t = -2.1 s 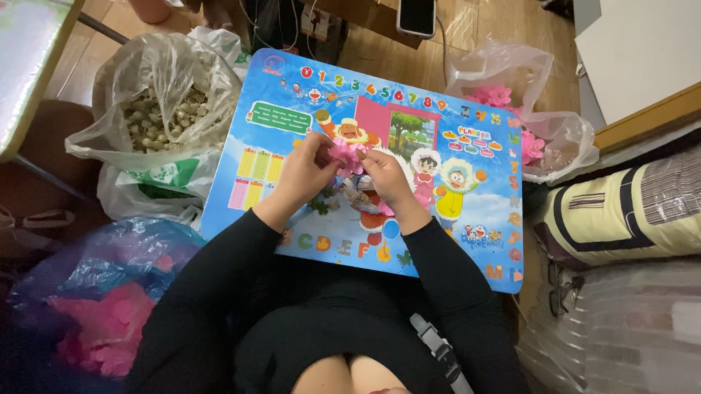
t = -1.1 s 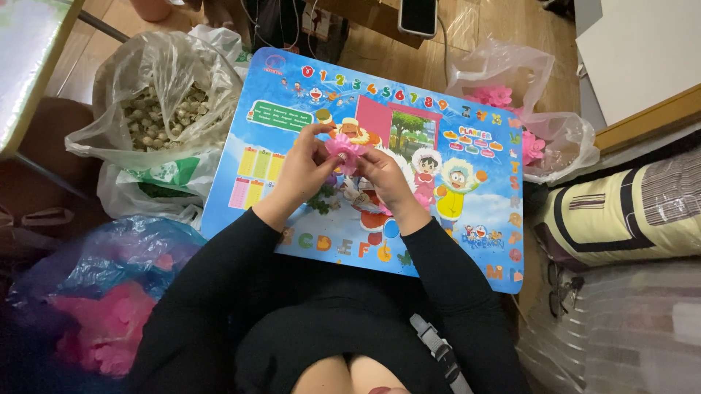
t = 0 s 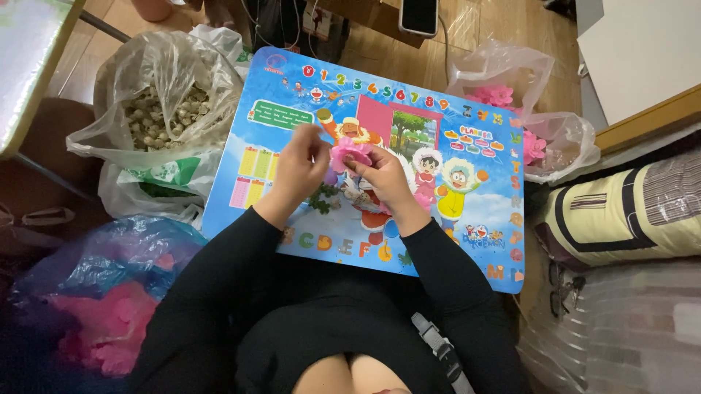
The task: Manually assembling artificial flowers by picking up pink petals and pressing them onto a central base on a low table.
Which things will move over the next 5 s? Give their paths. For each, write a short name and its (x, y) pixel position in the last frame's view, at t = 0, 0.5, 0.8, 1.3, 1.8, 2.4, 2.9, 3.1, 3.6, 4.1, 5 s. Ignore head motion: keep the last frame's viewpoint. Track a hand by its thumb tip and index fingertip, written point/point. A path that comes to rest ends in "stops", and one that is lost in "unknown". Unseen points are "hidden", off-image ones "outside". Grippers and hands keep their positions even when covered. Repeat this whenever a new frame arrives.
pink artificial flower: (350, 154) (354, 151) (348, 156) (345, 156) (341, 150) (342, 150) (326, 137) (324, 133) (323, 136) (325, 147) (323, 164)
small green plastic calyx: hidden hidden hidden hidden hidden hidden hidden hidden hidden (343, 176) (352, 160)
left hand: (325, 146)/(323, 135) (359, 173)/(334, 123) (351, 175)/(339, 148) (351, 178)/(341, 156) (340, 160)/(336, 145) (342, 160)/(338, 149) (333, 144)/(326, 136) (329, 136)/(324, 131) (327, 137)/(322, 135) (322, 149)/(321, 142) (314, 166)/(319, 157)
right hand: (349, 167)/(352, 150) (353, 162)/(356, 145) (349, 166)/(354, 137) (352, 165)/(355, 139) (364, 148)/(356, 138) (354, 165)/(352, 144) (363, 161)/(359, 146) (360, 164)/(357, 150) (342, 189)/(343, 172) (343, 187)/(345, 171) (340, 180)/(338, 177)

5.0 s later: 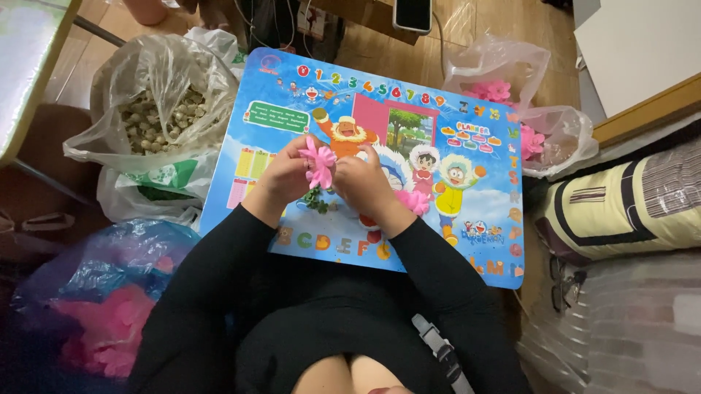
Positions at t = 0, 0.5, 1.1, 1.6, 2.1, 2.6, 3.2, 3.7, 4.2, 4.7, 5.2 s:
pink artificial flower: (319, 164) (324, 176) (347, 186) (351, 186) (352, 184) (351, 187) (358, 189) (356, 180) (358, 182) (347, 153) (346, 158)
left hand: (310, 166)/(314, 157) (317, 176)/(320, 163) (338, 179)/(336, 175) (340, 179)/(336, 177) (338, 176)/(336, 175) (333, 177)/(338, 178) (345, 178)/(346, 185) (348, 174)/(348, 179) (349, 176)/(346, 184) (345, 164)/(335, 151) (344, 165)/(336, 154)
right hand: (337, 179)/(335, 177) (363, 161)/(357, 143) (356, 176)/(354, 162) (358, 178)/(357, 166) (359, 177)/(358, 165) (355, 181)/(353, 170) (353, 165)/(356, 173) (356, 154)/(360, 170) (353, 159)/(363, 173) (342, 173)/(361, 136) (349, 156)/(364, 130)

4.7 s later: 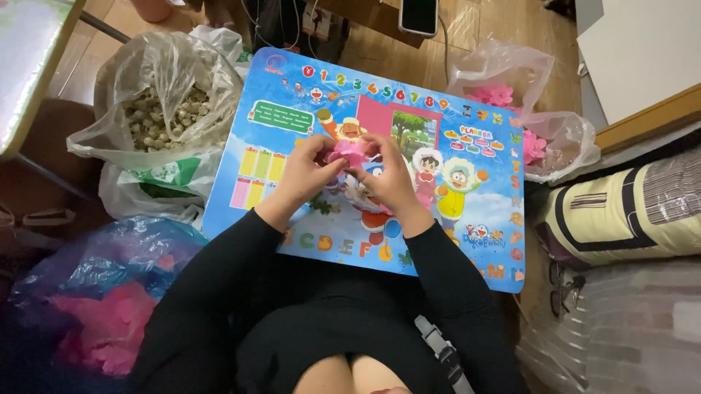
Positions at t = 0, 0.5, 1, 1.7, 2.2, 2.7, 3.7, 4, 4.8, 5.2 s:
pink artificial flower: (349, 153) (349, 157) (344, 152) (359, 156) (352, 161) stops
left hand: (348, 164)/(338, 151) (347, 165)/(338, 154) (344, 163)/(334, 152) (345, 158)/(344, 155) (342, 173)/(341, 164) (350, 167)/(340, 150) (348, 172)/(345, 179) (348, 177)/(339, 170) (346, 177)/(344, 174) (349, 169)/(348, 178)
right hand: (344, 173)/(364, 136) (352, 156)/(367, 130) (346, 166)/(350, 154) (366, 161)/(365, 148) (352, 167)/(358, 161) (366, 162)/(357, 155) (360, 163)/(359, 171) (359, 166)/(359, 173) (360, 168)/(353, 161) (359, 162)/(360, 165)

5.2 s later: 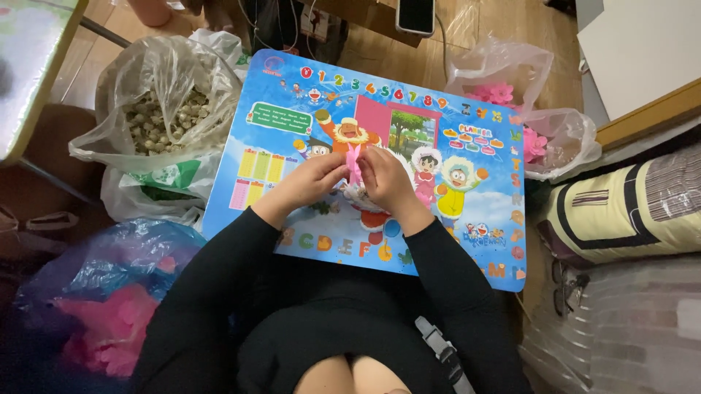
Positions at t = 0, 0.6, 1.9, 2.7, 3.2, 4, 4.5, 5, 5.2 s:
left hand: (348, 169)/(347, 177) (343, 173)/(343, 168) (340, 159)/(341, 180) (351, 176)/(342, 171) (344, 176)/(345, 171) (347, 168)/(348, 184) (344, 174)/(348, 173) (343, 177)/(345, 168) (352, 171)/(343, 155)

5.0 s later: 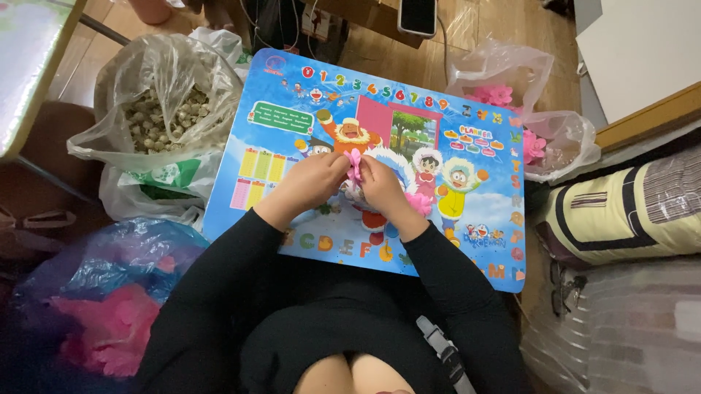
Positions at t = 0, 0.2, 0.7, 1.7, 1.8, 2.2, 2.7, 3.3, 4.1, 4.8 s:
pink artificial flower: (354, 165) (366, 164) (365, 164) (368, 169) (365, 172) (359, 177) (360, 179) (356, 185) (355, 189) (358, 190)
small green plastic calyx: hidden (361, 165) (363, 165) (367, 170) (364, 173) (358, 177) (357, 180) (353, 186) (353, 189) (356, 174)
left hand: (345, 177)/(347, 168) (354, 171)/(345, 155) (349, 168)/(345, 177) (348, 171)/(343, 178) (344, 163)/(344, 169) (344, 159)/(342, 168) (341, 161)/(340, 169) (339, 169)/(340, 162) (351, 172)/(351, 175) (356, 188)/(352, 189)
right hand: (363, 164)/(352, 165) (372, 164)/(358, 165) (362, 172)/(351, 172) (366, 172)/(360, 169) (352, 190)/(354, 182) (354, 195)/(349, 184) (357, 191)/(354, 185) (355, 191)/(363, 202) (358, 190)/(356, 205) (351, 178)/(340, 188)

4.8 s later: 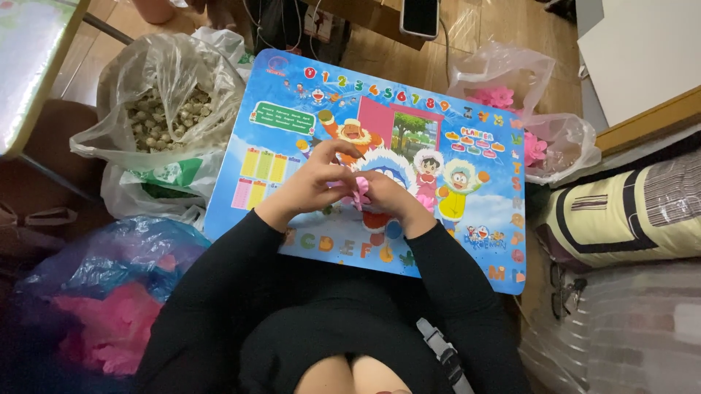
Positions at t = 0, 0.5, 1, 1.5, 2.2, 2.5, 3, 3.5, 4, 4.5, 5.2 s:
pink artificial flower: (359, 192) (364, 163) (350, 146) (355, 153) (354, 158) (353, 159) (355, 159) (354, 162) (358, 159) (517, 142) hidden
left hand: (358, 190)/(354, 190) (353, 166)/(349, 147) (348, 159)/(340, 134) (334, 148)/(339, 154) (337, 151)/(337, 149) (333, 150)/(334, 161) (334, 149)/(338, 160) (339, 152)/(337, 160) (342, 159)/(341, 161) (335, 156)/(339, 153) (346, 177)/(357, 169)
right hand: (352, 179)/(342, 189) (369, 160)/(364, 176) (379, 149)/(373, 158) (358, 162)/(359, 147) (354, 166)/(359, 150) (352, 165)/(354, 152) (355, 162)/(358, 155) (356, 167)/(358, 152) (356, 167)/(359, 149) (519, 135)/(519, 146) (441, 170)/(450, 148)

